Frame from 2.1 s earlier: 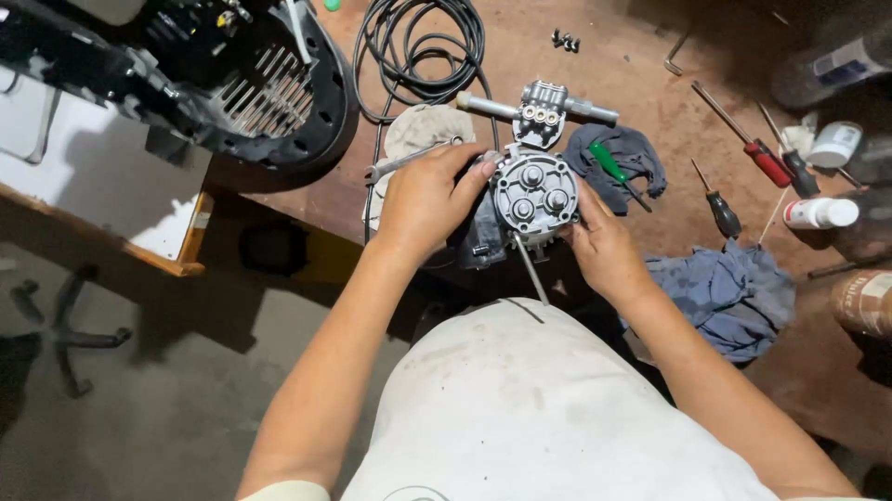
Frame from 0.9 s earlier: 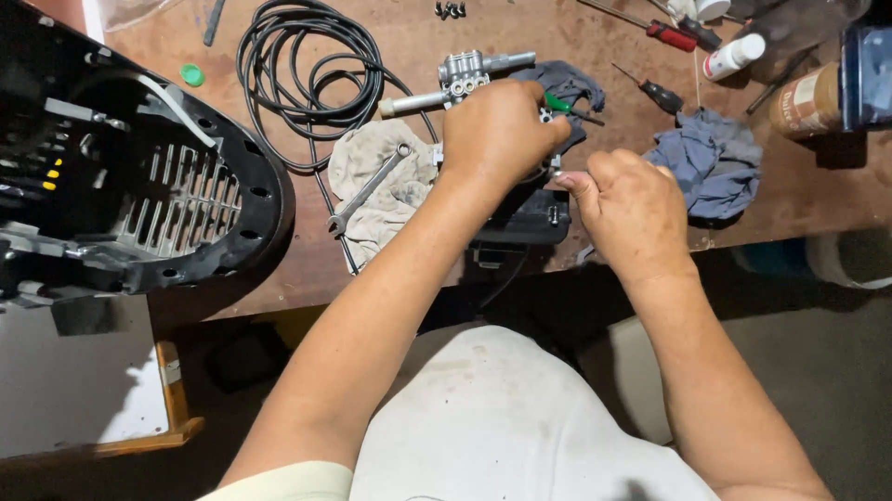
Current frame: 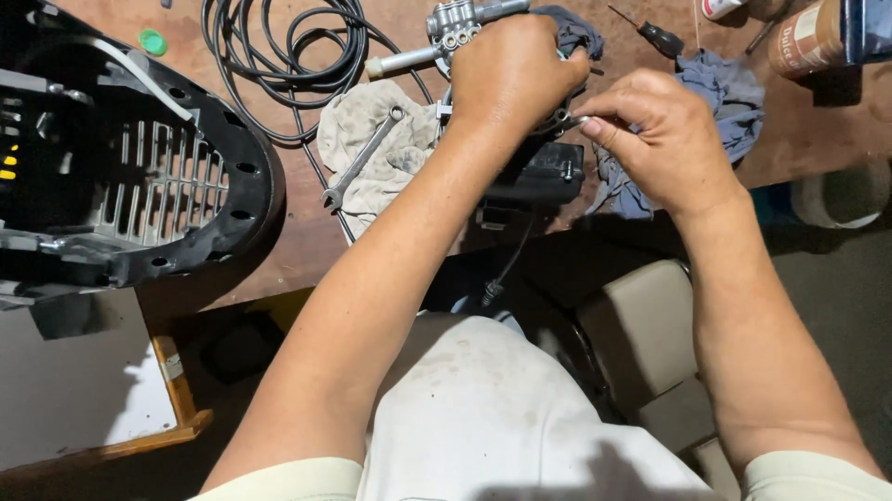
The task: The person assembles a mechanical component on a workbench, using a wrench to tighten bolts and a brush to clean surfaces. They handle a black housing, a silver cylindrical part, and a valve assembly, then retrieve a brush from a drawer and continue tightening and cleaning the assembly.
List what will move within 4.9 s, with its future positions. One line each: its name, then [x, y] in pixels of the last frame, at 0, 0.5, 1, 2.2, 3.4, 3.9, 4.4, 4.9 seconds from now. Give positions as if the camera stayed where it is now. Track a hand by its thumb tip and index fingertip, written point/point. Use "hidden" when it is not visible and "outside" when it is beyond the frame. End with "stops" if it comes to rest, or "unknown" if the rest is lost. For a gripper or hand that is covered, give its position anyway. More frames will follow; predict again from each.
silver pump and motor assembly: [541, 139] [542, 138] [539, 136] [547, 122] [643, 3] [507, 106] [516, 96] [513, 115]
long silver hex key: [580, 121] [573, 118] [573, 117] [594, 88] stops
large blue rag: [728, 100] [728, 100] [728, 100] [728, 100] [640, 186] [469, 191] [487, 205] [481, 231]
left hand: [577, 54]/[544, 63] [573, 56]/[539, 71] [574, 52]/[546, 53] [580, 22]/[538, 54] [790, 123]/[730, 88] [449, 85]/[414, 78] [466, 84]/[445, 69] [450, 99]/[432, 107]
right hand: [583, 123]/[578, 112] [591, 119]/[572, 114] [591, 111]/[571, 114] [604, 192]/[614, 161] [867, 129]/[861, 77] [629, 114]/[606, 75] [586, 115]/[566, 84] [586, 118]/[566, 93]

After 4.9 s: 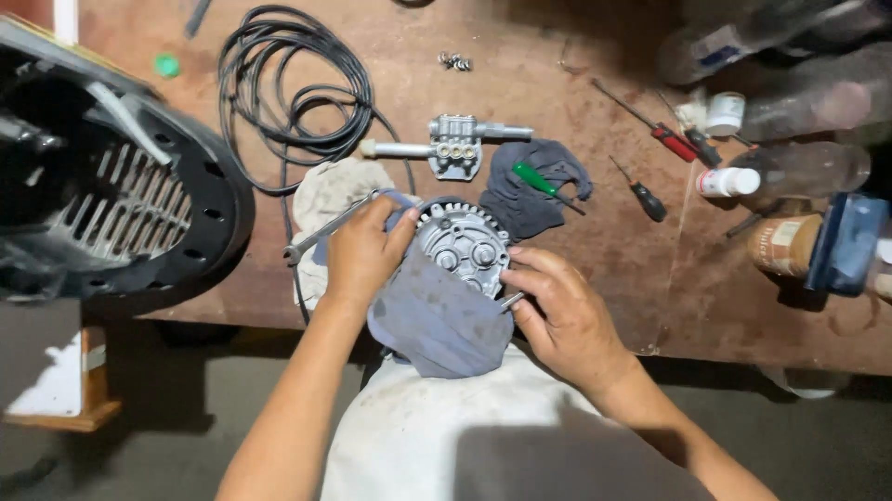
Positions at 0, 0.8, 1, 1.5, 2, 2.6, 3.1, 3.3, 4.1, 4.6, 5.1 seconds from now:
silver pump and motor assembly: [464, 252] [489, 238] [499, 230] [500, 231] [472, 236] [465, 232] [463, 235] [461, 235] [463, 240] [469, 243] [467, 247]
long silver hex key: [511, 299] [511, 299] [511, 299] [511, 299] [511, 299] [519, 288] [518, 287] [521, 284] [514, 287] [516, 294] [522, 301]
large blue rag: [432, 309] [476, 289] [486, 285] [488, 285] [458, 289] [447, 284] [443, 288] [442, 289] [442, 296] [449, 297] [449, 300]
silver combination wrench: [329, 227] [329, 227] [329, 227] [323, 226] [403, 209] [579, 172] [549, 179] [554, 173] [538, 174] [557, 175] [586, 206]
left hand: [414, 215]/[399, 211] [409, 212]/[413, 207] [414, 211]/[413, 203] [419, 209]/[417, 201] [407, 210]/[407, 202] [407, 211]/[406, 207] [405, 212]/[403, 210] stops
right hand: [511, 297]/[498, 272] [472, 187]/[477, 174] [337, 180]/[345, 172] [369, 207]/[370, 189] [457, 61]/[465, 47] [582, 250]/[557, 245] [591, 223]/[553, 252] [592, 226]/[561, 242] [543, 223]/[545, 227] [545, 218]/[547, 231] [561, 239]/[563, 250]

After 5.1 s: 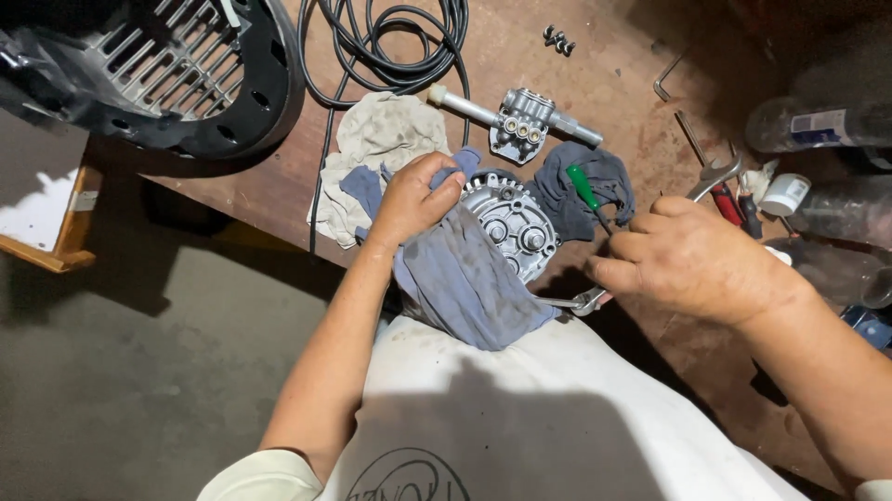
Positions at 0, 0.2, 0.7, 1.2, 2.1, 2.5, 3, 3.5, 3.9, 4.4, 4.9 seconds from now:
long silver hex key: [557, 302] [557, 304] [552, 308] [544, 302] [541, 194] [530, 188] [531, 191] [526, 190] [527, 182] [540, 169] [539, 173]
silver combination wrench: [658, 234] [664, 241] [641, 248] [622, 242] [641, 117] [623, 63] [632, 68] [619, 74] [598, 67] [565, 56] [566, 47]
left hand: [459, 177]/[457, 178] [458, 177]/[455, 177] [461, 175]/[458, 176] [415, 202]/[407, 207] [412, 206]/[411, 193] [485, 190]/[500, 179] [519, 199]/[526, 196] [507, 195]/[512, 189] [521, 193]/[514, 194] [529, 189]/[504, 202] [526, 193]/[495, 200]
right hand: [615, 256]/[613, 268] [612, 265]/[614, 276] [592, 332]/[588, 289] [558, 327]/[541, 293] [591, 206]/[586, 200] [601, 160]/[567, 165] [556, 165]/[569, 163] [565, 159]/[571, 166] [556, 153]/[570, 159] [583, 148]/[554, 120] [565, 181]/[562, 122]

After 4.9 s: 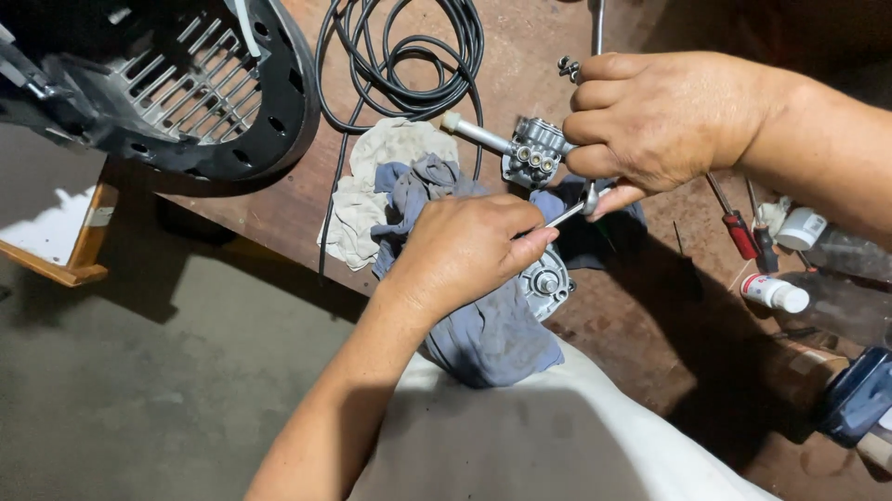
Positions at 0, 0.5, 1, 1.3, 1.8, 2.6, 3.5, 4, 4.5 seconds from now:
silver pump and motor assembly: [538, 281] [534, 282] [533, 291] [539, 285] [539, 280] [537, 276] [518, 321] [521, 324] [525, 327]
long silver hex key: [564, 216] [563, 220] [573, 227] [567, 225] [578, 202] [593, 287] [612, 273] [615, 272] [631, 263]
large blue rag: [485, 330] [475, 324] [475, 330] [481, 326] [481, 314] [485, 294] [447, 200] stops
silver combination wrench: [595, 90] [617, 90] [622, 99] [612, 100] [665, 136] [724, 288] [690, 197] [673, 209] [687, 242]
left hand: [550, 235]/[517, 239] [552, 246]/[535, 232] [560, 256]/[540, 243] [565, 254]/[534, 240] [563, 236]/[554, 199] [521, 248]/[511, 203] [599, 296]/[582, 282] [592, 288]/[570, 292] [590, 290]/[569, 288]
right hand: [591, 224]/[587, 163] [588, 226]/[610, 165] [596, 238]/[609, 182] [600, 230]/[610, 201] [614, 233]/[632, 210] [650, 328]/[649, 328] [643, 280]/[652, 266] [634, 294]/[654, 258] [672, 265]/[674, 239]

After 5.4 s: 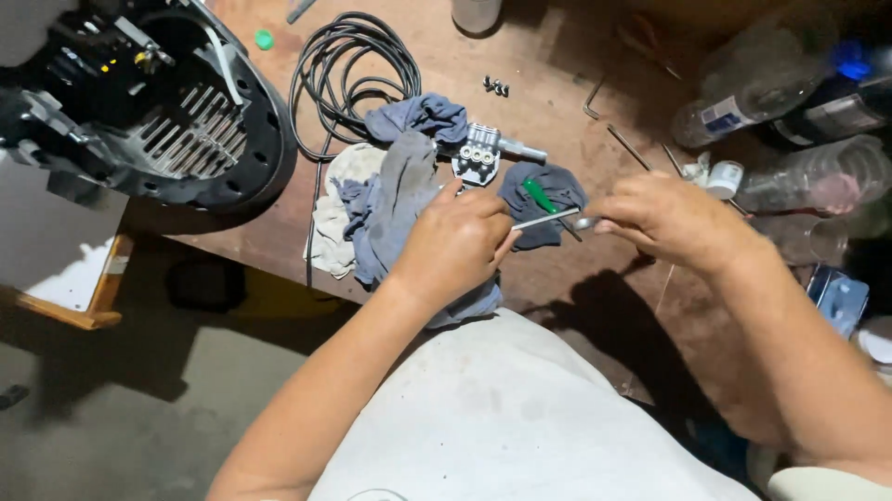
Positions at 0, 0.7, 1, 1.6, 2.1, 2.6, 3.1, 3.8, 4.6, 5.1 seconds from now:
silver pump and motor assembly: hidden [467, 204] [480, 237] [469, 229] [473, 227] [472, 199] [476, 210] [482, 226] [481, 267] [481, 267]
long silver hex key: [545, 218] [540, 232] [540, 236] [538, 238] [537, 245] [550, 240] [555, 196] [458, 165] [510, 237] [500, 216]
large blue rag: [400, 192] [400, 192] [400, 192] [402, 183] [403, 175] [399, 194] [399, 194] [409, 189] [430, 208] [418, 216]
silver combination wrench: [599, 223] [604, 147] [605, 150] [610, 158] [598, 206] [600, 201] [655, 158] [505, 159] [553, 225] [522, 197]
left hand: [516, 231]/[494, 242] [508, 231]/[498, 242] [500, 289]/[483, 183] [492, 275]/[430, 200] [488, 273]/[434, 209] [496, 240]/[505, 251] [533, 207]/[517, 210] [453, 267]/[426, 215] [439, 191]/[453, 179] [384, 182]/[392, 165]
right hand: [596, 231]/[583, 219] [578, 199]/[592, 183] [577, 197]/[606, 185] [570, 207]/[607, 190] [582, 244]/[598, 226] [576, 235]/[579, 219] [623, 145]/[610, 160] [486, 159]/[482, 179] [524, 232]/[526, 235] [501, 211]/[512, 214]

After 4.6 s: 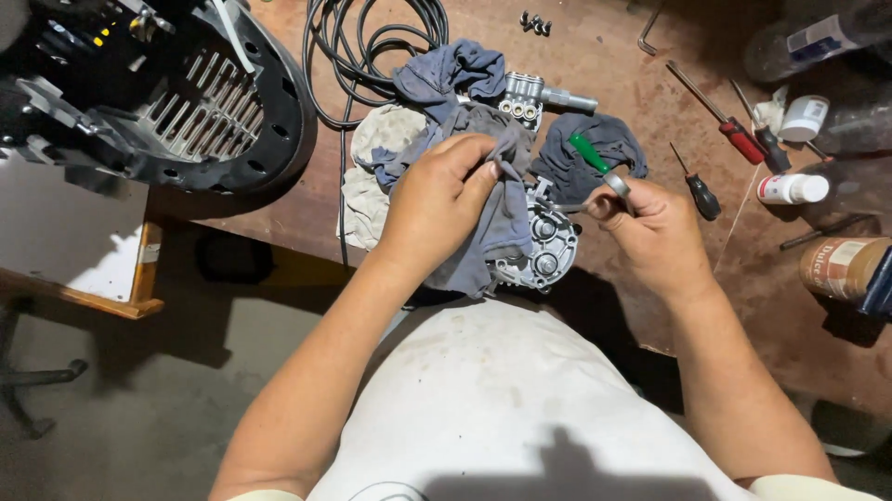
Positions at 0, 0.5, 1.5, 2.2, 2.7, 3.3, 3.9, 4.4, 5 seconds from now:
long silver hex key: [569, 207] [559, 186] [551, 182] [565, 177] [554, 183] [572, 183] [567, 195] [571, 187] [579, 186]
large blue rag: [478, 181] [461, 188] [475, 212] [443, 143] [432, 139] [413, 159] [415, 157] [413, 174] [423, 175]
silver combination wrench: [619, 192] [585, 163] [570, 159] [646, 67] [600, 71] [621, 86] [651, 113] [636, 92] [697, 151]
left hand: [492, 163]/[507, 148] [426, 155]/[432, 133] [479, 155]/[489, 142] [533, 203]/[530, 191] [531, 201]/[519, 185] [551, 210]/[529, 190] [553, 210]/[529, 191] [553, 212]/[536, 195] [557, 201]/[532, 184]
right hand: [585, 201]/[587, 204] [562, 180]/[573, 182] [563, 189]/[570, 190] [643, 128]/[601, 137] [593, 152]/[594, 99] [596, 160]/[618, 109] [638, 143]/[645, 135] [618, 157]/[625, 122] [675, 177]/[680, 146]

